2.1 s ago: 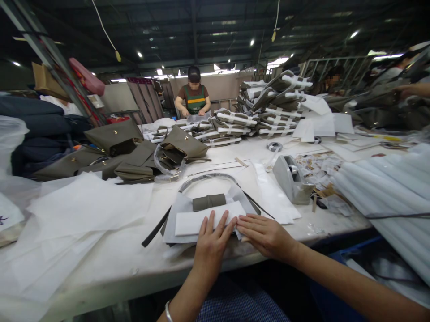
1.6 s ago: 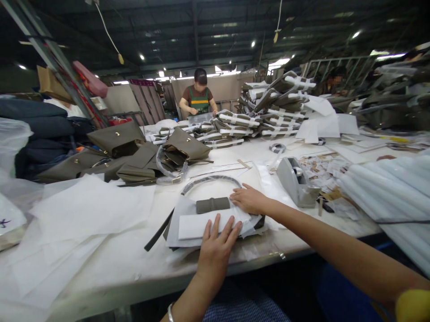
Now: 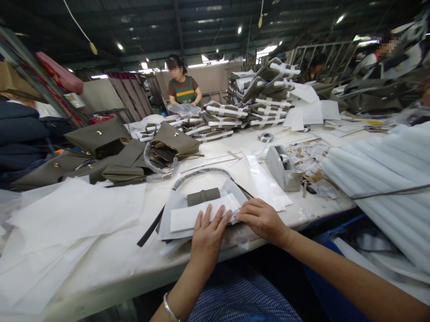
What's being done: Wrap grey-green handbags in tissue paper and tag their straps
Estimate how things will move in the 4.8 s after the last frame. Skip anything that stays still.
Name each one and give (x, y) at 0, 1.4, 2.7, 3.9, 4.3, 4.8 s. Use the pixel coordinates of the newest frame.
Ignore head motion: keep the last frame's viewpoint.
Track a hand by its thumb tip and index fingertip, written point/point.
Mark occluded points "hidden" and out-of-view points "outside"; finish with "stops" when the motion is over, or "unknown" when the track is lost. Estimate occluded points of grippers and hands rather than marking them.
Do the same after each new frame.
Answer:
piece of clear tape: hidden hidden hidden (287, 163) (303, 164) (303, 188)
left hand: (220, 227)/(231, 212) (229, 220)/(235, 212) stops
right hand: (240, 218)/(233, 219) (248, 241)/(237, 239) (232, 209)/(234, 208) (285, 149)/(286, 155) (304, 155)/(304, 160) (300, 184)/(305, 188)

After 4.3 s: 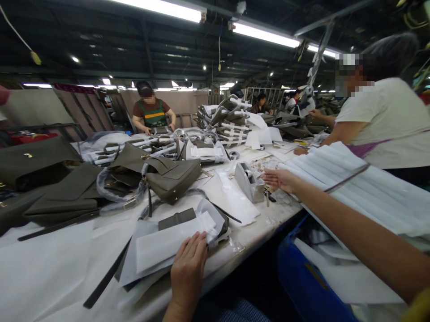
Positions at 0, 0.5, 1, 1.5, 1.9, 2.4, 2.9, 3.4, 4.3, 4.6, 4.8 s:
piece of clear tape: (262, 178) (265, 198) (271, 209) (229, 247) (215, 244) (208, 235) (211, 240) (207, 239) (204, 237) (201, 228) (201, 226)
right hand: (261, 170)/(262, 175) (263, 195)/(267, 198) (275, 212)/(273, 210) (230, 253)/(237, 250) (217, 250)/(226, 248) (212, 242)/(219, 244) (225, 244)/(225, 252) (215, 242)/(218, 249) (212, 235)/(213, 242) (207, 225)/(207, 228) (205, 223)/(201, 224)

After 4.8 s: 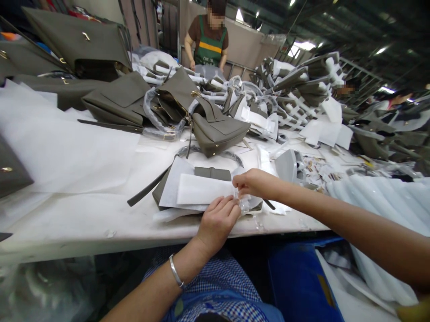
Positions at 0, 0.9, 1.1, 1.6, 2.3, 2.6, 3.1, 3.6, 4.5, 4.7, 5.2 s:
grey-green handbag in tissue paper: (208, 185) (213, 185) (212, 186) (215, 187) (226, 179) (224, 175) (220, 173) (219, 173) (230, 176) (238, 188) (227, 201)
white foam strip: (208, 191) (211, 192) (210, 192) (211, 192) (225, 185) (223, 180) (222, 174) (221, 174) (231, 180) (237, 192) (237, 212)
piece of clear tape: hidden hidden hidden hidden hidden hidden (257, 220) (240, 238) (213, 223) hidden hidden
left hand: (239, 212)/(241, 209) (243, 215)/(244, 208) (242, 214)/(245, 203) (240, 214)/(246, 205) (196, 204)/(212, 191) (203, 209)/(210, 188) (196, 200)/(204, 184) (194, 199)/(200, 183) (207, 204)/(213, 191) (214, 217)/(223, 204) (217, 241)/(228, 228)
right hand: (241, 191)/(237, 190) (231, 189)/(228, 168) (231, 183)/(227, 169) (238, 216)/(236, 189) (239, 216)/(236, 215) (238, 207)/(237, 196) (267, 198)/(264, 189) (254, 228)/(245, 225) (224, 231)/(219, 221) (243, 196)/(235, 190) (194, 177)/(199, 175)

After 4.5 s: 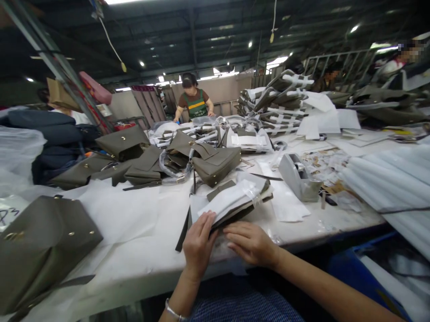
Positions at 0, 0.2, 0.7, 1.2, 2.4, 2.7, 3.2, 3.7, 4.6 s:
grey-green handbag in tissue paper: (226, 198) (232, 205) (233, 220) (232, 220) (237, 218) (236, 218) (239, 219) (242, 218) (243, 218)
white foam strip: (228, 200) (232, 209) (237, 227) (238, 228) (240, 222) (240, 223) (243, 224) stops
left hand: (215, 227)/(215, 214) (222, 237)/(225, 223) (226, 257)/(233, 243) (227, 257)/(233, 243) (228, 256)/(220, 244) (231, 262)/(227, 242) (230, 258)/(230, 240) (233, 258)/(236, 239) (230, 258)/(234, 239)
right hand: (231, 247)/(224, 239) (234, 211)/(228, 208) (205, 206)/(209, 204) (195, 186)/(200, 188) (230, 255)/(221, 258) (233, 266)/(227, 265) (256, 281)/(242, 280) (254, 248)/(238, 241) (241, 280)/(238, 281)

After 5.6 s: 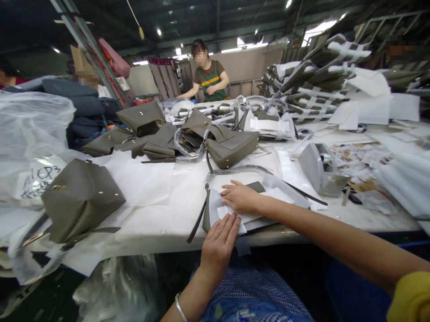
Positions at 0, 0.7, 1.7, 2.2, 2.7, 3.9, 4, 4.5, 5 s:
piece of clear tape: hidden hidden hidden hidden hidden (328, 164) (330, 162) (347, 194) (352, 200)
left hand: (234, 235)/(241, 220) (235, 235)/(241, 219) (235, 235)/(241, 217) (233, 237)/(237, 226) (232, 237)/(235, 230) (231, 234)/(236, 223) stops

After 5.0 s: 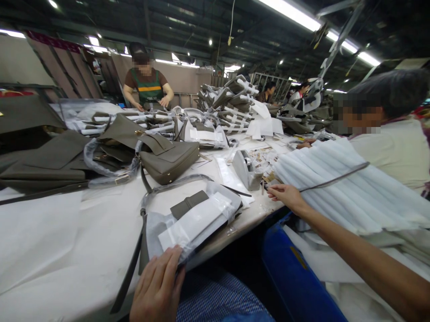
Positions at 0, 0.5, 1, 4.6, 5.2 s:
grey-green handbag in tissue paper: (192, 219) (192, 218) (187, 222) (198, 211) (196, 212)
white foam strip: (196, 224) (196, 222) (192, 225) hidden (202, 214)
piece of clear tape: (265, 191) (236, 248) (187, 267) hidden hidden
left hand: (180, 263)/(180, 247) (178, 264)/(179, 246) (178, 279)/(176, 245) unknown
right hand: (266, 190)/(268, 190) (244, 249)/(238, 250) (191, 271)/(201, 264) (170, 230)/(170, 221) (204, 233)/(190, 229)

